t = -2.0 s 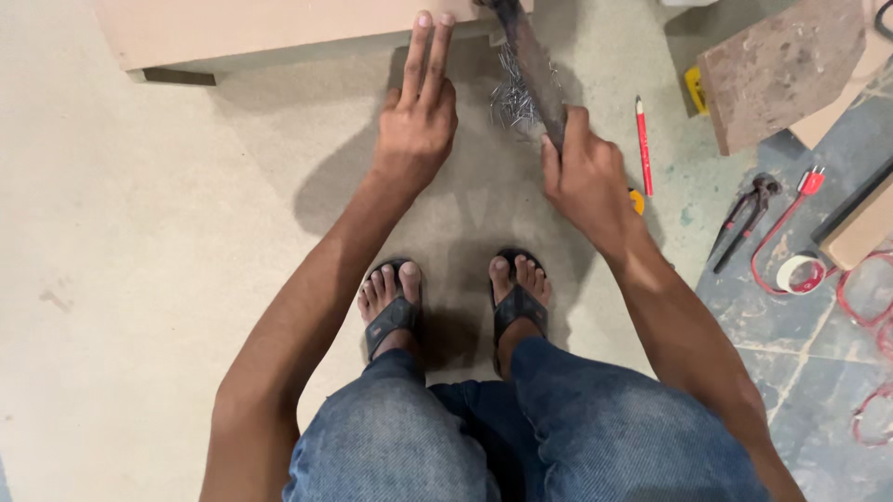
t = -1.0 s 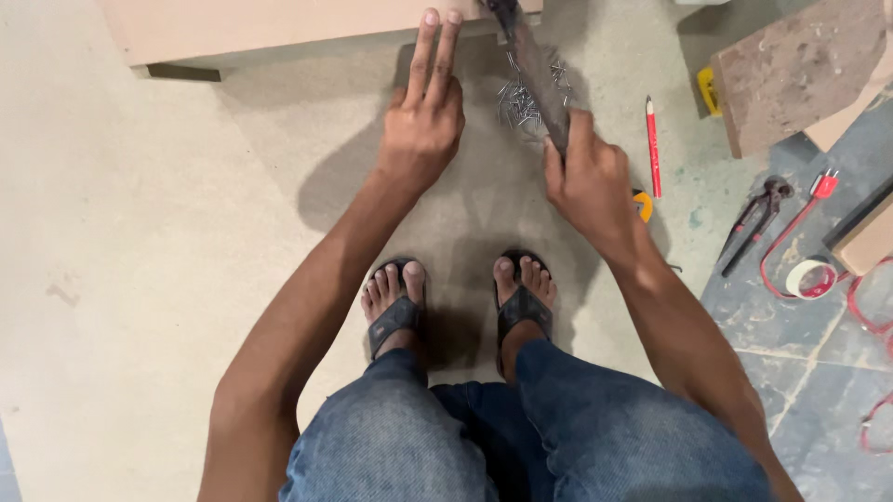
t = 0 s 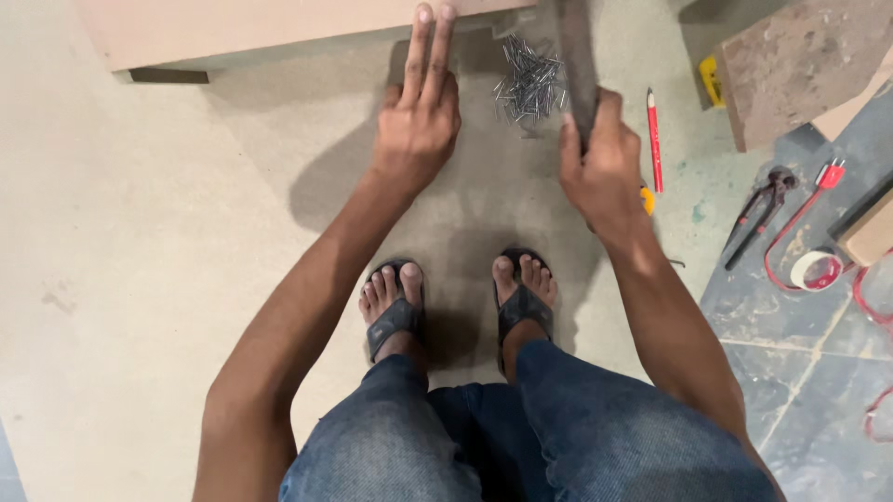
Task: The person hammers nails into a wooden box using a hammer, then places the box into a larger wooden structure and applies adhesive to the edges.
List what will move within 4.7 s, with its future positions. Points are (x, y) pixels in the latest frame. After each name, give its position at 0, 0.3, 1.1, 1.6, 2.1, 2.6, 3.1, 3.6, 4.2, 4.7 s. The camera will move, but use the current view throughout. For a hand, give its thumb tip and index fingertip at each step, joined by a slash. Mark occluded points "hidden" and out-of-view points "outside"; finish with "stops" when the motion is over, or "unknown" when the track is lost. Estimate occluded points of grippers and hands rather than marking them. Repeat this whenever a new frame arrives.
ball-peen hammer: (579, 63) (628, 74) (565, 90) (414, 60) (395, 52) (391, 57) (540, 40) (587, 49) (555, 12) (432, 25)
small steel nail: hidden hidden hidden (249, 53) (226, 12) (225, 3) hidden hidden (79, 321) (79, 321)
left hand: (434, 69)/(432, 71) (493, 44)/(513, 5) (458, 78)/(463, 64) (265, 58)/(259, 48) (251, 12)/(243, 7) (242, 2)/(236, 2) (217, 192)/(219, 192) (491, 64)/(494, 56) (476, 73)/(474, 64) (249, 8)/outside
right hand: (572, 116)/(589, 92) (600, 103)/(610, 108) (546, 143)/(555, 147) (423, 115)/(432, 109) (408, 110)/(415, 97) (404, 114)/(409, 98) (533, 100)/(546, 96) (565, 95)/(568, 88) (534, 75)/(540, 75) (437, 89)/(444, 81)

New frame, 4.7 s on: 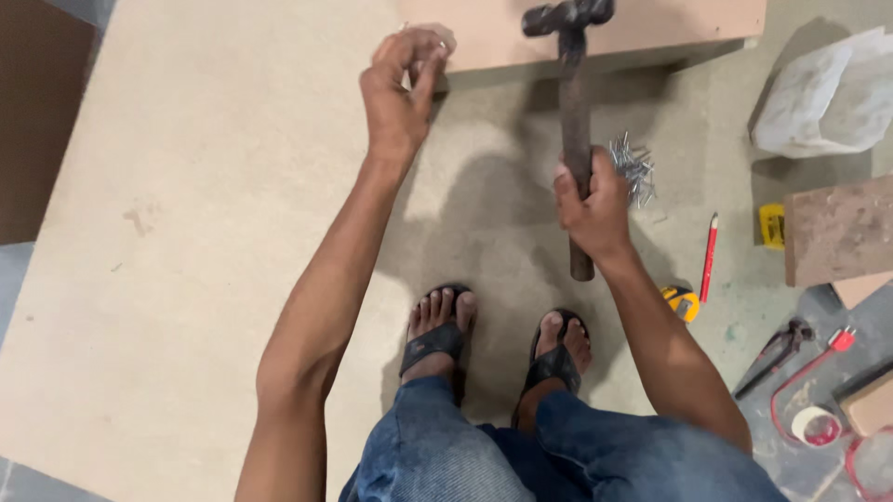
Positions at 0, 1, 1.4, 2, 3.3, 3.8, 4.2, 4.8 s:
ball-peen hammer: (575, 123) (552, 94) (538, 116) (537, 114) (522, 113) (546, 130) (520, 131) (515, 120)
small steel nail: (441, 46) (460, 56) (456, 47) (456, 51) hidden (454, 63) stops
left hand: (439, 58)/(438, 49) (454, 56)/(455, 50) (452, 52)/(453, 45) (455, 57)/(454, 51) (439, 125)/(438, 91) (437, 138)/(429, 141) stops
right hand: (559, 171)/(565, 166) (547, 142)/(561, 134) (540, 167)/(555, 160) (542, 166)/(554, 146) (531, 169)/(546, 142) (528, 177)/(549, 152) (530, 180)/(547, 156) (522, 173)/(538, 153)

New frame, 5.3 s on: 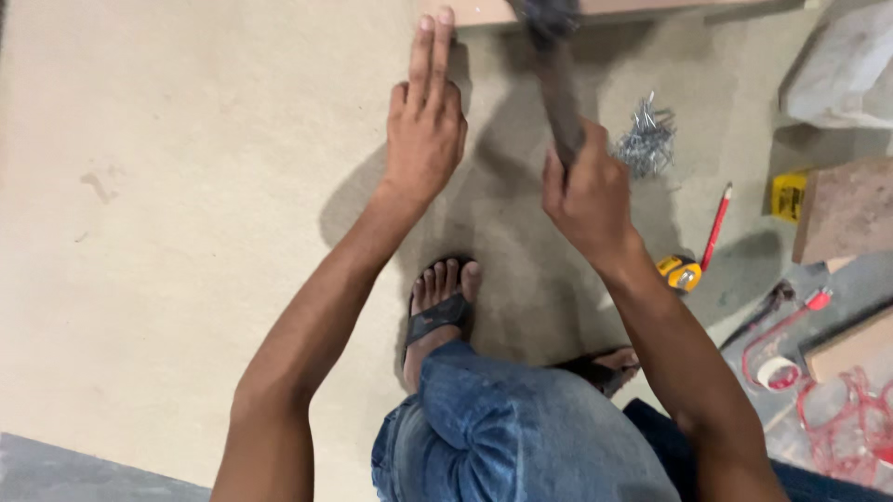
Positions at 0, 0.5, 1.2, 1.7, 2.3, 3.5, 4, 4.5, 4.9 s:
ball-peen hammer: (561, 103) (546, 92) (534, 92) (654, 140) (732, 219) (731, 222) (686, 193) (655, 182) (651, 180)
left hand: (437, 94)/(433, 101) (440, 95)/(435, 101) (437, 97)/(436, 92) (452, 80)/(469, 54) (402, 54)/outside (614, 161)/(619, 149) (582, 53)/(591, 47) (573, 50)/(585, 38) (560, 45)/(570, 31)
right hand: (545, 148)/(570, 115) (544, 151)/(565, 125) (536, 145)/(556, 121) (626, 173)/(642, 172) (697, 225)/(694, 227) (687, 233)/(686, 229) (644, 220)/(644, 217) (622, 219)/(623, 219) (619, 220)/(619, 220)

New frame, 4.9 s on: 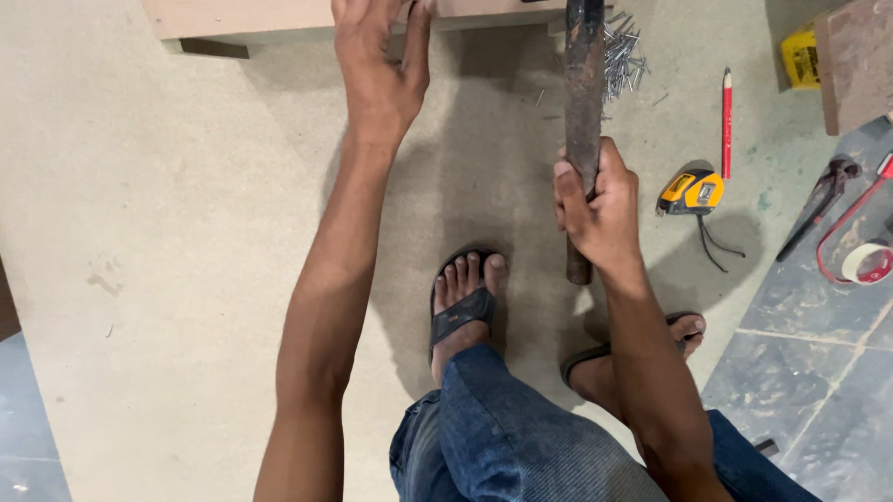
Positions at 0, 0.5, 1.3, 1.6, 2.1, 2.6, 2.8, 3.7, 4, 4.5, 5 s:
ball-peen hammer: (583, 109) (568, 113) (534, 91) (527, 89) (524, 87) (500, 73) (516, 70) (544, 95) (519, 97) (504, 76) (531, 102)
small steel nail: hidden hidden (387, 3) (394, 8) (391, 3) (389, 8) (387, 13) (403, 25) stops
right hand: (561, 165)/(564, 164) (550, 165)/(554, 164) (530, 159)/(539, 149) (534, 157)/(553, 137) (525, 152)/(550, 121) (523, 141)/(542, 115) (533, 143)/(550, 108) (542, 162)/(564, 133) (522, 158)/(541, 126) (518, 145)/(538, 118) (520, 148)/(539, 119)

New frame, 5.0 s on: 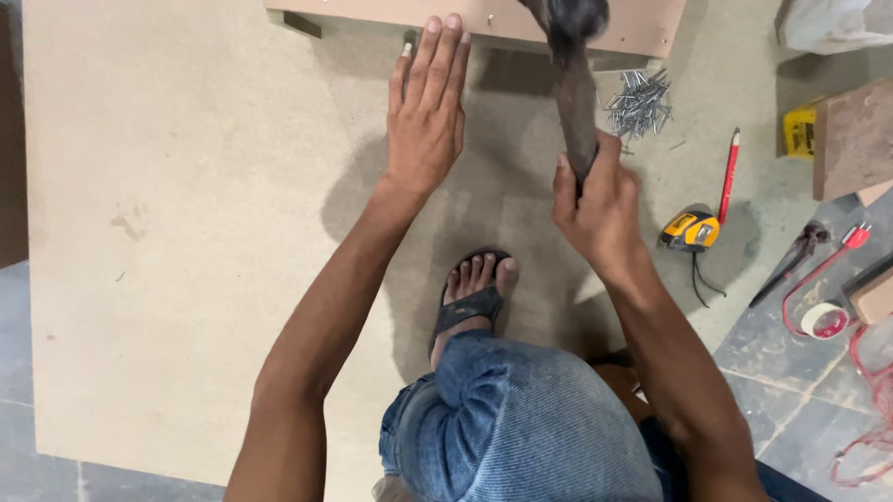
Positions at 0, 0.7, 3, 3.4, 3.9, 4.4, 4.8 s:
ball-peen hammer: (576, 112) (543, 89) (744, 156) (723, 136) (632, 88) (625, 95) (614, 98)
small steel nail: hidden hidden hidden hidden (536, 74) (515, 62) hidden
left hand: (441, 89)/(460, 33) (446, 86)/(456, 67) (584, 56)/(602, 43) (584, 106)/(587, 93) (533, 81)/(534, 68) (515, 64)/(515, 66) outside
right hand: (560, 151)/(581, 127) (550, 152)/(571, 129) (703, 175)/(705, 176) (679, 166)/(681, 165) (595, 139)/(598, 133) (590, 147)/(594, 145) (584, 147)/(588, 145)

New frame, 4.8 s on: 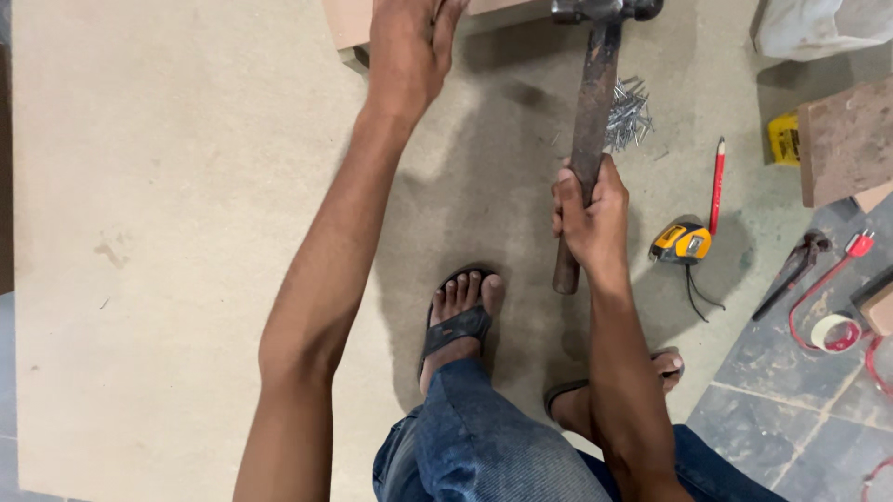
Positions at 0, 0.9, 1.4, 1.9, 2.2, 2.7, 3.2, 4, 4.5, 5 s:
ball-peen hammer: (590, 123) (573, 109) (541, 85) (545, 82) (581, 99) (532, 90) (536, 93) (540, 88) (521, 84) (527, 89)
right hand: (562, 171)/(567, 168) (560, 158)/(575, 150) (549, 136)/(570, 115) (548, 131)/(569, 110) (550, 149)/(576, 118) (537, 151)/(559, 124) (534, 155)/(555, 130) (534, 143)/(555, 113) (531, 148)/(552, 121) (526, 142)/(547, 116)

